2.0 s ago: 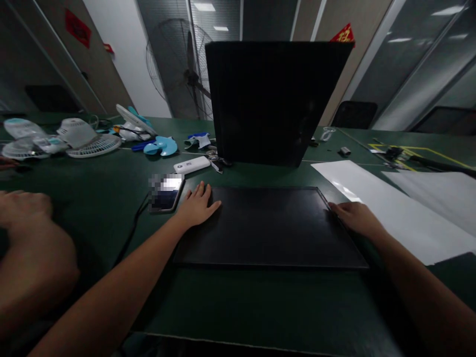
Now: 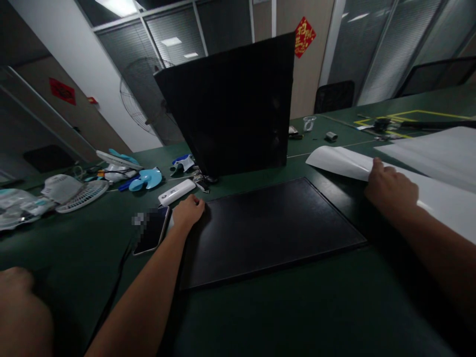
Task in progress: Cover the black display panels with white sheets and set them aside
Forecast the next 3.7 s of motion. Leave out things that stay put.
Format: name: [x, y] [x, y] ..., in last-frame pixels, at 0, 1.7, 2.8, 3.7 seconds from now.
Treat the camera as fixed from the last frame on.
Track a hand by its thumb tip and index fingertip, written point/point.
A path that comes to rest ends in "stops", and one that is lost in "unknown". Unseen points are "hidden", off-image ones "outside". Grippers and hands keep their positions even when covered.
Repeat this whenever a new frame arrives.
glossy white sheet: [402, 183] [283, 175] [257, 225] [258, 227]
right hand: [370, 177]/[374, 163] [292, 224]/[288, 219] [289, 255]/[273, 256] [293, 265]/[275, 265]

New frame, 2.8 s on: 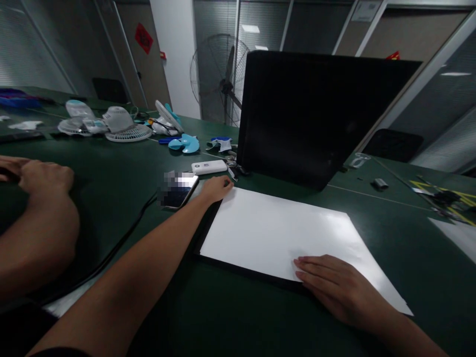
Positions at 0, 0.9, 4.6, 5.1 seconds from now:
translucent white sheet: [459, 236] [459, 236] outside [431, 168]
right hand: [315, 284]/[295, 275] [314, 295]/[294, 284] [446, 273]/[461, 275] [443, 241]/[467, 229]

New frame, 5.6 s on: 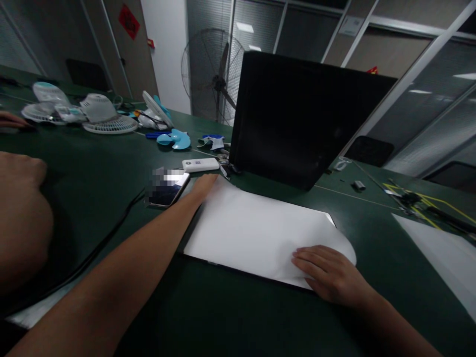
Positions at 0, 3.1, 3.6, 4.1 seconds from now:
translucent white sheet: [445, 256] [425, 240] [336, 208] [273, 234]
left hand: [217, 185]/[219, 183] [228, 183]/[224, 185] [226, 184]/[224, 185] [220, 184]/[224, 184]
right hand: [307, 272]/[293, 263] [401, 250]/[407, 252] [335, 241]/[326, 231] [300, 278]/[286, 270]

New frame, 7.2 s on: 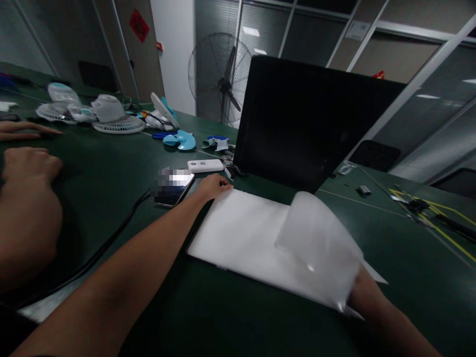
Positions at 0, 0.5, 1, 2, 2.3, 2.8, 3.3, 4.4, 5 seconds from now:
translucent white sheet: [320, 246] [275, 238] [275, 239] [278, 241] [276, 241] [276, 240] [276, 243] [277, 236] [297, 227]
left hand: [232, 186]/[228, 187] [225, 187]/[226, 186] [228, 175]/[226, 186] [230, 188]/[231, 187] [232, 187]/[231, 187] [232, 188]/[230, 187] [230, 186]/[230, 186] [229, 185]/[228, 186] [224, 193]/[234, 192]
right hand: [322, 266]/[310, 257] [318, 280]/[298, 270] [315, 286]/[299, 276] [381, 244]/[385, 240] [345, 249]/[334, 236] [341, 251]/[334, 246] [329, 260]/[318, 245] [306, 305]/[283, 295] [347, 278]/[331, 266]

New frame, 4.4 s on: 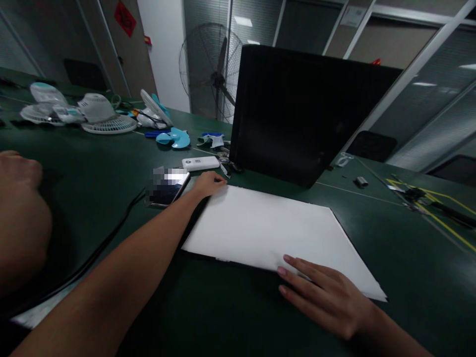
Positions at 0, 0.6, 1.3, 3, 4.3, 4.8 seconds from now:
black display panel: hidden [295, 246] [305, 248] hidden outside [474, 300]
translucent white sheet: [274, 232] [295, 221] [301, 220] hidden outside outside
left hand: [226, 182]/[225, 183] [220, 190]/[231, 189] [229, 197]/[235, 190] [228, 189]/[230, 184] stops
right hand: [305, 299]/[282, 290] [345, 270]/[329, 259] [344, 257]/[348, 255] unknown

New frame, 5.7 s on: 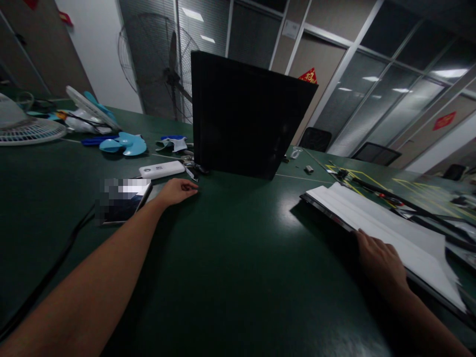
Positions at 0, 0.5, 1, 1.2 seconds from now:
black display panel: [364, 241] [372, 240] [380, 238] [370, 251]
translucent white sheet: [387, 228] [379, 223] [371, 217] [368, 215]

